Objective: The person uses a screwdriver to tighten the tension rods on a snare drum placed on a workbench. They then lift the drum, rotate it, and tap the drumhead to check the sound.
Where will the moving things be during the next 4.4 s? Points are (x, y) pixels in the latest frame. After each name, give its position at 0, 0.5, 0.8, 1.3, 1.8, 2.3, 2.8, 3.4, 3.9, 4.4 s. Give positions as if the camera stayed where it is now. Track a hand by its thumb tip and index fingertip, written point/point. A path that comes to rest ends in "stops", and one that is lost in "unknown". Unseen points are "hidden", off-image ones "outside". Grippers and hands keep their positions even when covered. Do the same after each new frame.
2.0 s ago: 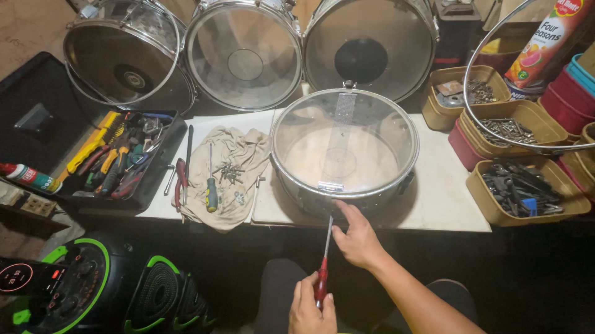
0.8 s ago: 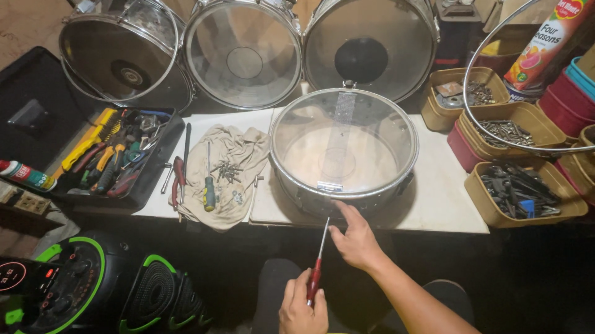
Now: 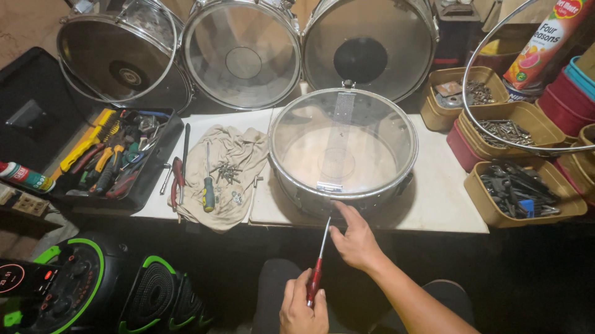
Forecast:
red-handled screwdriver: (318, 267) (319, 268) (321, 267) (324, 269) (323, 270) (325, 269) (311, 231) (313, 221) stops
left hand: (321, 293)/(311, 269) (324, 293)/(312, 268) (325, 287)/(316, 275) (319, 279)/(320, 285) (318, 276)/(330, 288) (333, 284)/(328, 286) (325, 231)/(322, 230) (326, 223)/(323, 236) stops
right hand: (332, 227)/(333, 201) (333, 226)/(332, 202) (340, 231)/(332, 202) (340, 233)/(333, 204) (340, 232)/(334, 203) (328, 208)/(330, 205) (330, 210)/(332, 205) (331, 211)/(332, 206) (330, 211)/(332, 207) (339, 226)/(341, 226)

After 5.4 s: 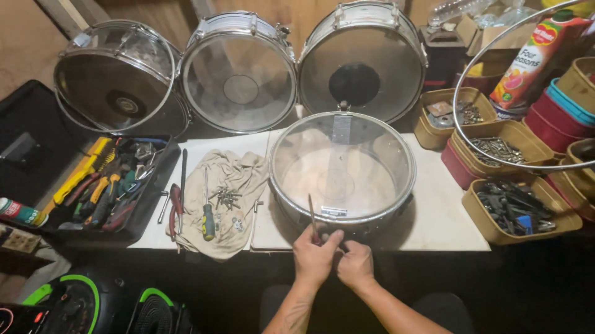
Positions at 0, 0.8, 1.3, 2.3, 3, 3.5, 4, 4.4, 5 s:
left hand: (339, 232)/(332, 232) (332, 230)/(328, 238) (332, 232)/(324, 242) (334, 241)/(328, 251) (332, 245)/(327, 257) (332, 241)/(325, 259) (339, 248)/(333, 257) (335, 249)/(332, 258) (332, 245)/(325, 260)
right hand: (331, 243)/(343, 260) (336, 243)/(349, 260) (333, 245)/(344, 262) (335, 250)/(348, 263) (329, 234)/(338, 239) (331, 232)/(334, 238) (324, 233)/(333, 237) (332, 231)/(335, 238) (332, 242)/(345, 262)

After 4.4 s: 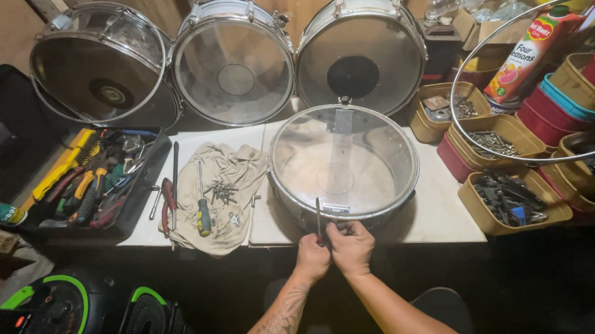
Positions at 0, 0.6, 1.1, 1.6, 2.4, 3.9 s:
red-handled screwdriver: (320, 235) (319, 235) (319, 237) (294, 222) (298, 222) (324, 283)
left hand: (335, 241)/(332, 250) (332, 237)/(325, 253) (329, 242)/(324, 255) (314, 223)/(301, 220) (311, 228)/(303, 230) (326, 308)/(319, 286)
right hand: (333, 224)/(336, 230) (332, 234)/(346, 254) (332, 236)/(350, 251) (331, 235)/(328, 248) (332, 238)/(340, 256) (332, 236)/(340, 252)

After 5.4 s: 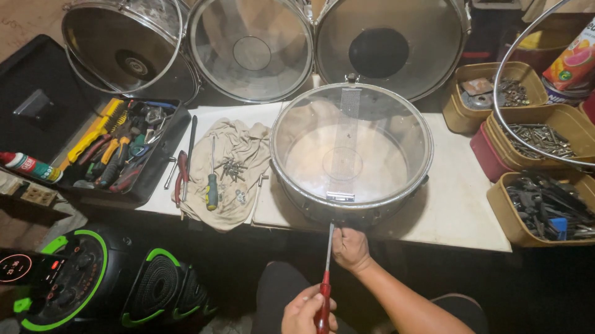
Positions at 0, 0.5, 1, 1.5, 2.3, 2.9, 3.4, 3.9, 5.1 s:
red-handled screwdriver: (326, 279) (332, 279) (328, 279) (328, 277) (322, 280) (334, 282) (335, 281) stops
left hand: (322, 295)/(329, 286) (336, 297)/(340, 297) (325, 281)/(339, 304) (328, 282)/(339, 307) (337, 291)/(333, 304) (332, 282)/(354, 303) (336, 283)/(354, 303) (333, 284)/(353, 303) (335, 282)/(349, 303)

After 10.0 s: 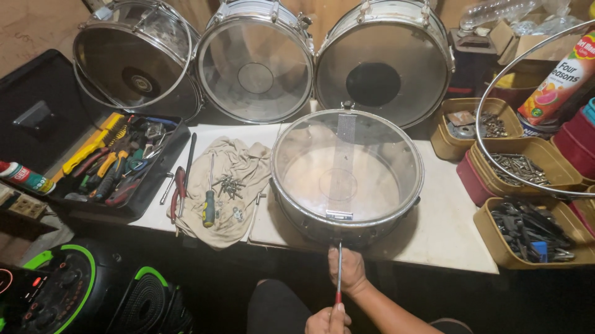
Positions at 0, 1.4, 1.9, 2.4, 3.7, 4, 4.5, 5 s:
red-handled screwdriver: (338, 296) (319, 300) (320, 297) stops
left hand: (340, 303)/(352, 324) (324, 312)/(333, 328) (324, 309)/(326, 323) (324, 307)/(326, 316) (324, 306)/(324, 314) (319, 305)/(332, 320) (323, 302)/(326, 321) (326, 303)/(330, 321)

